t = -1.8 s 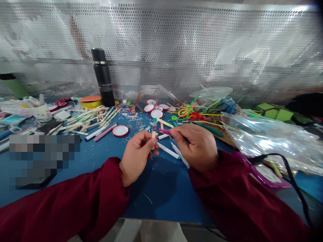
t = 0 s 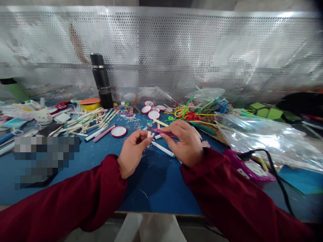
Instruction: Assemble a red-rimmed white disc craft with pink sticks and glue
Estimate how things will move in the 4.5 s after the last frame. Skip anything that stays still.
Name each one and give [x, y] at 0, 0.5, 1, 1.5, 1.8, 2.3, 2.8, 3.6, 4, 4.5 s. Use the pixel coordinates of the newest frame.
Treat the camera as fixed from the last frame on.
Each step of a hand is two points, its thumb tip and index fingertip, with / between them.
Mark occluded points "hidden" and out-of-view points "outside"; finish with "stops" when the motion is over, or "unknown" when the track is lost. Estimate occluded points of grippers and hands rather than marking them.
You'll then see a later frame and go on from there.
wooden craft stick with colored stripes: [149, 134] [150, 137] [148, 137] [146, 140] [145, 143] [145, 143] [144, 143] [144, 144] [145, 144] [136, 143]
purple marker: [165, 132] [163, 134] [163, 133] [162, 134] [160, 137] [160, 136] [159, 135] [160, 136] [160, 136] [157, 137]
left hand: [154, 137]/[152, 137] [155, 139]/[150, 140] [153, 139]/[149, 140] [152, 143]/[147, 140] [150, 142]/[145, 144] [149, 142]/[145, 143] [148, 141]/[143, 143] [149, 143]/[144, 144] [149, 144]/[144, 145] [137, 143]/[136, 140]
right hand: [162, 133]/[158, 131] [160, 135]/[158, 134] [160, 134]/[157, 132] [157, 136]/[153, 131] [156, 138]/[150, 133] [155, 137]/[152, 134] [154, 138]/[152, 133] [154, 139]/[152, 136] stops

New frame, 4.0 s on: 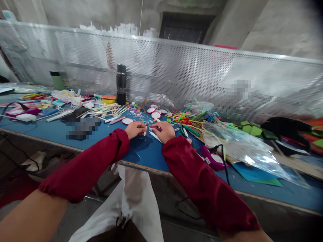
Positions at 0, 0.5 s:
left hand: [148, 130]/[145, 131] [140, 130]/[140, 129]

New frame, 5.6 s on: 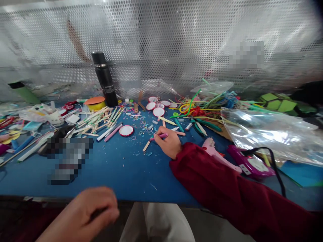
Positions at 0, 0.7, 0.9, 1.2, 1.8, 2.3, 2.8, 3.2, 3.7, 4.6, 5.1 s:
wooden craft stick with colored stripes: [148, 143] [150, 143] [149, 143] [137, 131] [139, 122] [152, 131] [130, 121] [133, 119] [146, 127] [147, 130] [151, 132]
purple marker: [160, 136] [168, 129] [170, 127] [174, 124] [174, 126] [176, 125] [171, 126] [171, 126] [169, 128] [170, 134] [169, 136]
right hand: [156, 134]/[159, 139] [166, 125]/[167, 130] [168, 122]/[169, 128] [174, 119]/[174, 124] [173, 120]/[172, 125] [159, 130]/[167, 119] [156, 133]/[165, 126] [156, 135]/[165, 126] [155, 139]/[162, 129] [166, 132]/[163, 130] [165, 135]/[164, 135]

